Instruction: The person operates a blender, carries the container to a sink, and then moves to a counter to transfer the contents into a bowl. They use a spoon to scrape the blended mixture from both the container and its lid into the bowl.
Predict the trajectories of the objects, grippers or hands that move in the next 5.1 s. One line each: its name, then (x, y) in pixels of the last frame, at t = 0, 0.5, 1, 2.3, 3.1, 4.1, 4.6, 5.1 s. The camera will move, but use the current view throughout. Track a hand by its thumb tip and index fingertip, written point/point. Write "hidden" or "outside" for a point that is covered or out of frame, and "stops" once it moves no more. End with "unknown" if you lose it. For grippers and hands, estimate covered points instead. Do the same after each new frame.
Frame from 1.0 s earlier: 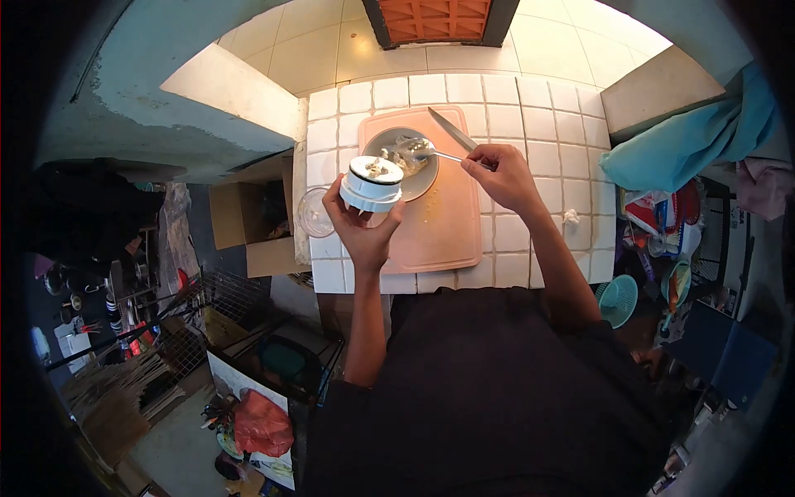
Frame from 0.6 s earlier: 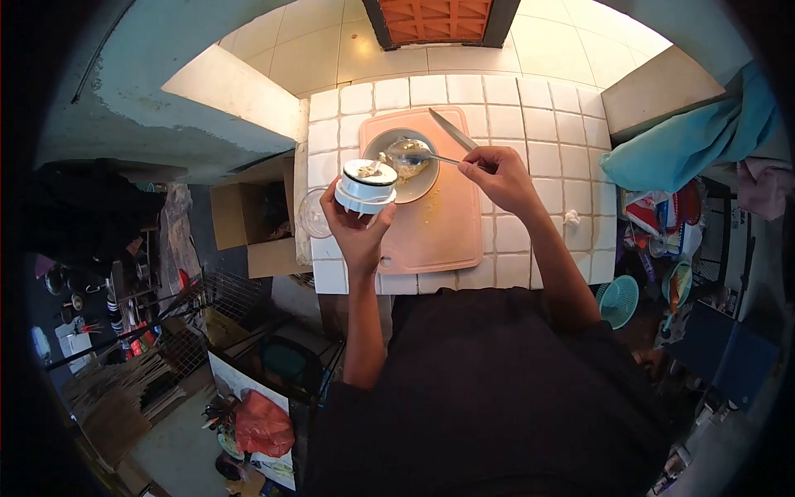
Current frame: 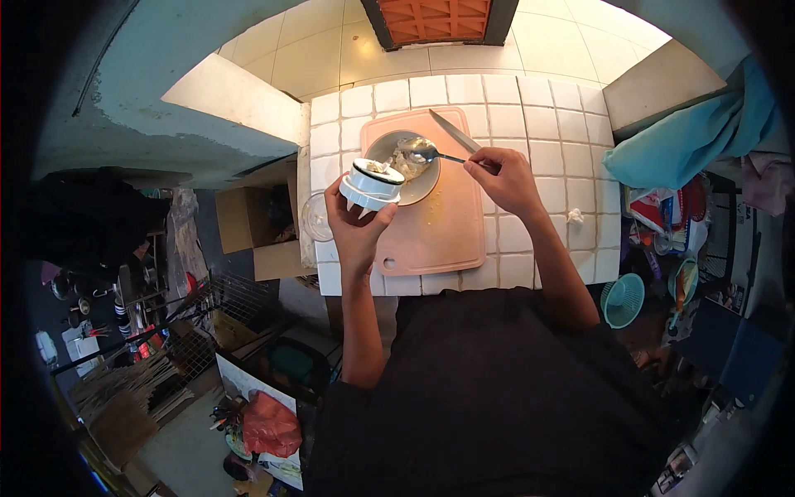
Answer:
white blender blade lid: (371, 185) (376, 183) (377, 186) (373, 192) (370, 198) (364, 193) (373, 177) (380, 162)
metal spoon: (437, 155) (434, 165) (430, 167) (429, 162) (421, 181) (431, 155) (433, 154) (435, 160)
left hand: (394, 209)/(350, 175) (395, 207)/(354, 172) (395, 210)/(356, 175) (391, 220)/(350, 171) (345, 214)/(367, 185) (340, 201)/(365, 185) (347, 175)/(374, 171) (358, 158)/(377, 159)
right hand: (469, 165)/(474, 166) (472, 172)/(477, 174) (469, 173)/(473, 171) (468, 168)/(473, 168) (458, 184)/(463, 183) (459, 167)/(462, 167) stops

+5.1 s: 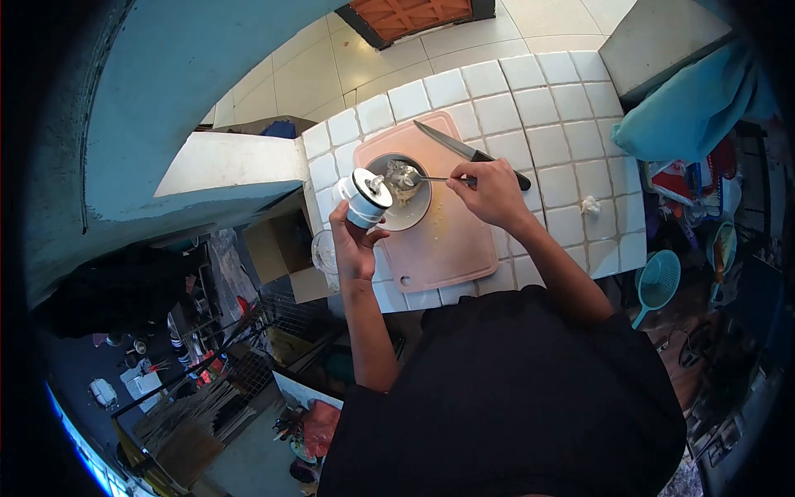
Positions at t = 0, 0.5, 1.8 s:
white blender blade lid: (365, 198) (286, 257) (311, 368)
metal spoon: (425, 178) (420, 179) (394, 208)
left hand: (341, 202)/(364, 193) (270, 281)/(281, 252) (307, 391)/(304, 356)
right hand: (452, 183)/(457, 184) (437, 189)/(444, 188) (342, 272)/(331, 234)

